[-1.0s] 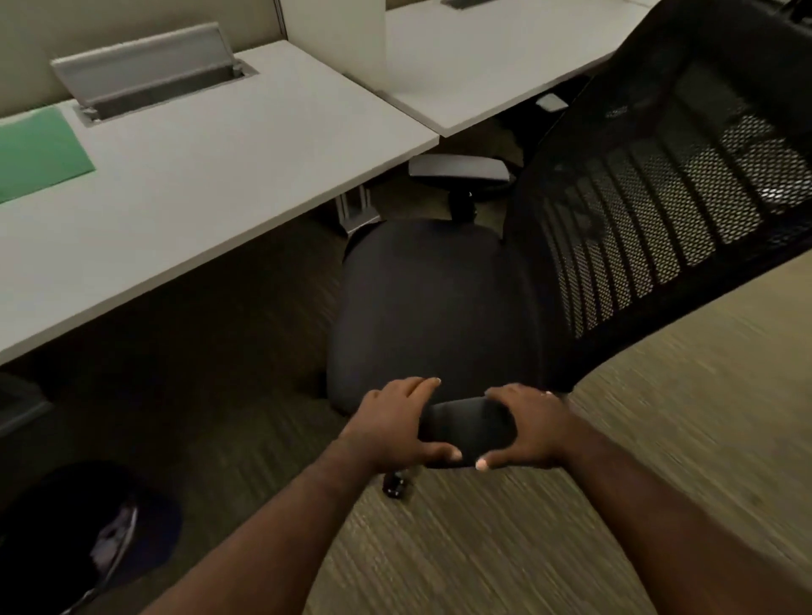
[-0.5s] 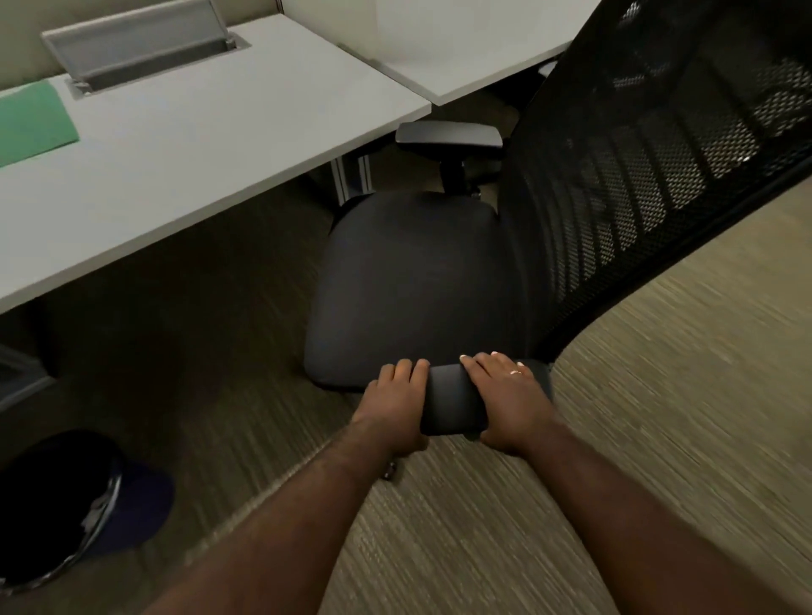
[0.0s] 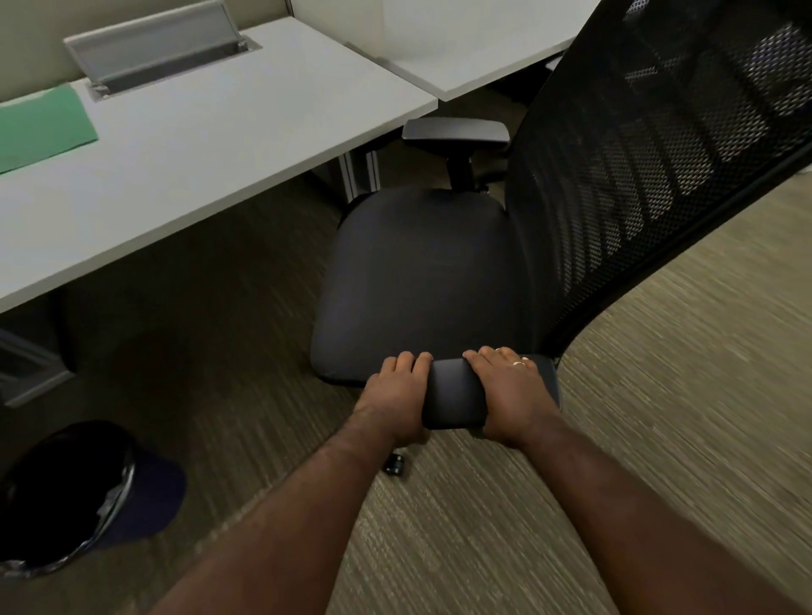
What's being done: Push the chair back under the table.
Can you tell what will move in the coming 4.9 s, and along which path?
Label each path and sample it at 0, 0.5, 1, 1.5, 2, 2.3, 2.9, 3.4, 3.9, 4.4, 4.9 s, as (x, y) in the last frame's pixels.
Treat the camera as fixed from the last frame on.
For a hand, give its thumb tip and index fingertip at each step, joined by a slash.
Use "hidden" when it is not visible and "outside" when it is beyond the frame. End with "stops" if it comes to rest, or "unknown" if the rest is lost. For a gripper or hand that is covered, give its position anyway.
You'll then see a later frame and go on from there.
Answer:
black mesh-back office chair: (482, 281) (476, 306) (444, 379) (408, 438) (452, 522) (452, 522) (517, 512) (488, 442) (433, 399) (325, 366) (256, 324)
left hand: (427, 429)/(428, 348) (393, 471)/(401, 380) (302, 585)/(325, 473) outside/(238, 544) outside/(102, 553) unknown
right hand: (472, 414)/(465, 345) (448, 462)/(441, 383) (358, 582)/(367, 484) outside/(284, 574) outside unknown

